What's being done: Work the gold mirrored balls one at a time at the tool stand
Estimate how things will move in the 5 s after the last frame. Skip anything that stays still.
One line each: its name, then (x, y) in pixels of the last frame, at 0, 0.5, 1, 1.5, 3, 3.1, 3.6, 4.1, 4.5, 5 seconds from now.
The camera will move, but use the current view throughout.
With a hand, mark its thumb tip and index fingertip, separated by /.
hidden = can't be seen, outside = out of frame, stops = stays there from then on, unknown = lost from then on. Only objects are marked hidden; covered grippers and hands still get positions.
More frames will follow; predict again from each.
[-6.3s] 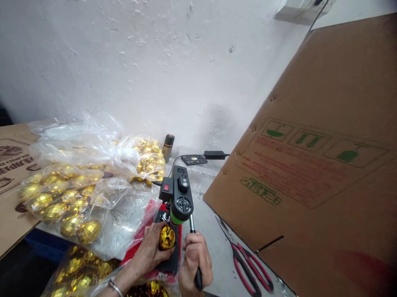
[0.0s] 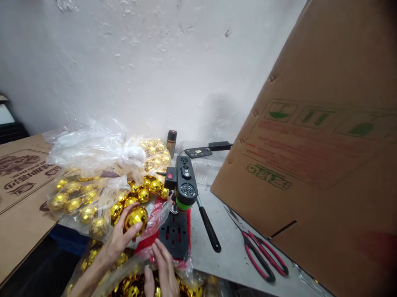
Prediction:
gold mirrored ball: (136, 220) (157, 243) (164, 224) (169, 230) (176, 231) (177, 231) stops
drill press lever with black grip: (209, 229) (209, 229) (209, 229) (209, 229) (206, 250) (205, 249) (205, 250) (206, 251) (207, 254) (196, 250)
left hand: (141, 218)/(141, 207) (162, 243)/(158, 229) (167, 225)/(164, 214) (173, 236)/(173, 223) (180, 240)/(178, 226) (180, 240)/(178, 226) (180, 240)/(178, 227) (181, 239)/(180, 225) stops

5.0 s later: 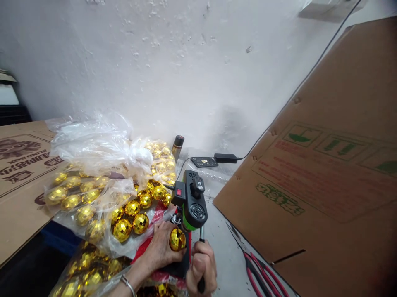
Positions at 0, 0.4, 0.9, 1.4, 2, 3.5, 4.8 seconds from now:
gold mirrored ball: (177, 239) (170, 262) hidden hidden hidden hidden hidden
gold mirrored ball: (141, 224) (141, 224) (149, 216) (167, 240) (174, 239) (177, 239) (177, 240)
drill press lever with black grip: (202, 271) (228, 258) (220, 268) (221, 269) (221, 272) (215, 279) (210, 275)
left hand: (180, 251)/(180, 234) (174, 279)/(170, 236) (146, 228)/(155, 209) (170, 234)/(165, 228) (178, 248)/(175, 230) (179, 247)/(176, 235) (181, 243)/(177, 234)
right hand: (204, 257)/(192, 267) (219, 233)/(210, 252) (213, 243)/(206, 261) (213, 244)/(205, 260) (212, 245)/(204, 261) (211, 254)/(198, 267) (209, 250)/(197, 261)

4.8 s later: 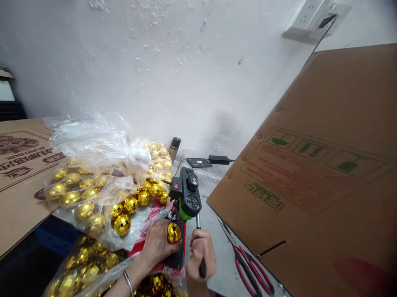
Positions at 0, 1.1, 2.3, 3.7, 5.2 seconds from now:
gold mirrored ball: (122, 224) (160, 228) (173, 231) (174, 232) hidden
drill press lever with black grip: (202, 258) (214, 249) (212, 257) (207, 260) (215, 249)
left hand: (176, 236)/(173, 229) (159, 221)/(160, 218) (171, 246)/(171, 224) (172, 246)/(172, 225) (140, 211)/(139, 199)
right hand: (202, 236)/(191, 246) (206, 226)/(199, 240) (205, 234)/(196, 248) (205, 240)/(192, 252) (205, 225)/(199, 241)

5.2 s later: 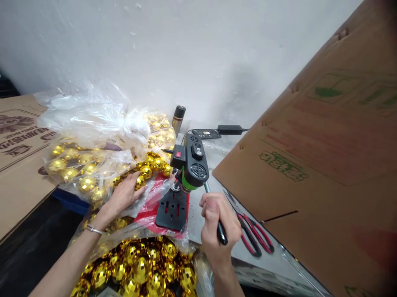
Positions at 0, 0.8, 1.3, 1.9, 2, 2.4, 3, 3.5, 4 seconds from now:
gold mirrored ball: (138, 181) (167, 206) (173, 202) (175, 205) (175, 205) (175, 205) (176, 205) (180, 203) (181, 203)
drill press lever with black grip: (218, 224) (220, 222) (222, 223) (212, 232) (212, 233) (211, 233) (208, 232) (210, 229) (218, 218)
left hand: (143, 185)/(141, 175) (171, 211)/(170, 198) (178, 207)/(176, 199) (177, 211)/(174, 200) (176, 211)/(174, 201) (176, 211)/(174, 201) (178, 211)/(176, 199) (185, 216)/(179, 197) (189, 217)/(180, 195)
right hand: (208, 200)/(200, 216) (209, 199)/(200, 213) (209, 198)/(202, 212) (204, 210)/(195, 222) (205, 213)/(195, 223) (206, 214)/(194, 224) (206, 213)/(192, 222) (206, 209)/(195, 226) (213, 199)/(200, 212)

